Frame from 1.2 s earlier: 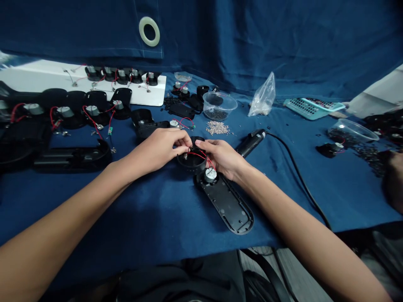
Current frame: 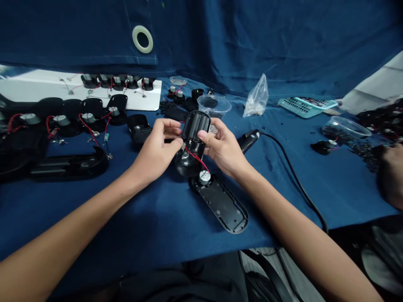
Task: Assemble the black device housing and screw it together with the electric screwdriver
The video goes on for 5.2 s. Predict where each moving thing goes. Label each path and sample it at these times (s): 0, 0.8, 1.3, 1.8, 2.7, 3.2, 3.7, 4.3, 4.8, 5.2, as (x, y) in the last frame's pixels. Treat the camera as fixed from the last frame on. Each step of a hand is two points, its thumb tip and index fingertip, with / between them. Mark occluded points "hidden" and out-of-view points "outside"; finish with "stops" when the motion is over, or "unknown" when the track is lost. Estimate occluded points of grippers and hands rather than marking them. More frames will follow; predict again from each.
left hand: (180, 139)/(181, 127) (193, 145)/(189, 143) (189, 145)/(185, 126) (195, 158)/(197, 153) (191, 153)/(192, 152) (189, 154)/(194, 153) (192, 152)/(192, 151) (193, 154)/(191, 153) (189, 153)/(191, 152) (188, 154)/(190, 152)
right hand: (199, 132)/(202, 124) (196, 136)/(198, 126) (197, 133)/(200, 124) (197, 134)/(201, 123) (196, 134)/(195, 132) (194, 136)/(195, 133) (193, 137)/(194, 136) stops

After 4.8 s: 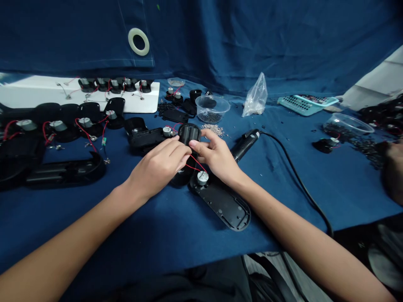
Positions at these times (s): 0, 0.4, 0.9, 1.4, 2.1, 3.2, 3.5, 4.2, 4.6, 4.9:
left hand: (187, 156)/(189, 155) (187, 157)/(189, 155) (187, 157)/(190, 152) (189, 151)/(178, 127) (190, 147)/(186, 138) (186, 153)/(183, 139) (185, 152)/(183, 138) (184, 153)/(182, 144) (183, 154)/(182, 146) (183, 151)/(181, 142)
right hand: (190, 143)/(193, 140) (190, 143)/(194, 141) (191, 141)/(194, 139) (194, 137)/(194, 134) (192, 142)/(187, 139) (190, 154)/(183, 139) (188, 152)/(182, 139) (188, 154)/(184, 144) (188, 155)/(185, 146) (190, 151)/(185, 140)

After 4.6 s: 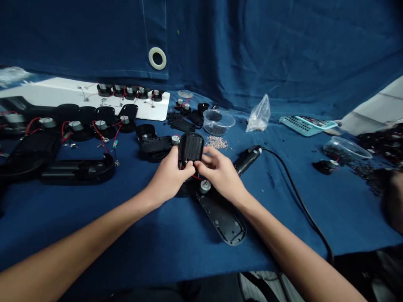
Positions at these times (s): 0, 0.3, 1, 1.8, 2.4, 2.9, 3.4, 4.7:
flat black housing half with motor and red wires: (220, 213) (220, 213) (220, 213) (220, 213) (220, 213) (220, 213) (220, 213) (206, 216)
left hand: (191, 164)/(190, 155) (190, 160)/(189, 152) (189, 149)/(193, 139) (184, 153)/(191, 150) (188, 164)/(188, 151) (190, 165)/(187, 154) (189, 164)/(186, 154) (183, 154)/(195, 146)
right hand: (196, 165)/(194, 156) (198, 161)/(193, 150) (198, 158)/(199, 164) (198, 161)/(195, 170) (195, 162)/(193, 151) (194, 163)/(194, 154) (194, 163)/(194, 152) (190, 161)/(194, 175)

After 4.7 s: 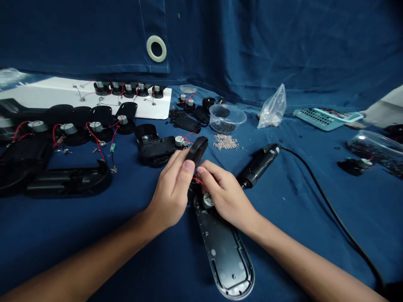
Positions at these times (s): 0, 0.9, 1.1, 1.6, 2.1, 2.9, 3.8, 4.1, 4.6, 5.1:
black housing shell with battery compartment: (196, 161) (205, 174) (206, 178) (207, 178) (208, 176) (206, 170) (197, 163) stops
flat black housing half with motor and red wires: (222, 244) (221, 252) (223, 254) (222, 254) (222, 254) (222, 254) (233, 249) (234, 241) stops
left hand: (190, 161)/(203, 150) (209, 194)/(210, 149) (212, 202)/(213, 152) (212, 202)/(213, 153) (212, 199)/(213, 152) (212, 190)/(210, 146) (187, 152)/(194, 156) (194, 168)/(194, 150) (195, 169)/(192, 156) (196, 169)/(192, 158)
right hand: (199, 168)/(204, 184) (204, 171)/(207, 176) (202, 174)/(202, 176) (201, 174)/(206, 178) (200, 174)/(204, 177) (201, 173)/(204, 177) (202, 168)/(198, 155) (200, 169)/(198, 159) (203, 168)/(201, 163) (203, 168)/(201, 162)

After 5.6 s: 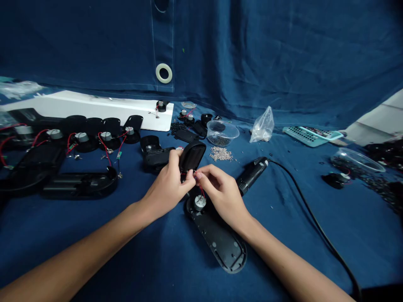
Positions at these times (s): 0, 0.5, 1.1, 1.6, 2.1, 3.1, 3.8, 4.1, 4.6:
flat black housing half with motor and red wires: (217, 232) (216, 236) (220, 242) stops
left hand: (191, 172)/(187, 158) (192, 176)/(196, 161) (191, 175)/(195, 161) (193, 175)/(192, 159) (193, 176)/(194, 164) (192, 177)/(192, 169) (194, 175)/(195, 165) (193, 176)/(194, 163) (191, 172)/(193, 157)
right hand: (198, 174)/(195, 179) (198, 175)/(199, 183) (197, 173)/(196, 180) (197, 175)/(193, 157) (199, 174)/(194, 160) (199, 176)/(195, 164) (201, 175)/(196, 163) (201, 176)/(194, 160) (202, 172)/(203, 175)

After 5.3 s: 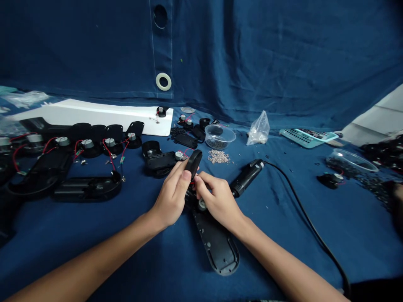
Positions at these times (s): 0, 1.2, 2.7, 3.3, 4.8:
left hand: (188, 171)/(198, 161) (191, 173)/(200, 160) (193, 180)/(192, 170) (193, 179)/(192, 169) (186, 173)/(180, 158)
right hand: (195, 178)/(198, 193) (196, 180)/(200, 193) (199, 179)/(194, 167) (198, 180)/(194, 166) (199, 177)/(200, 173)

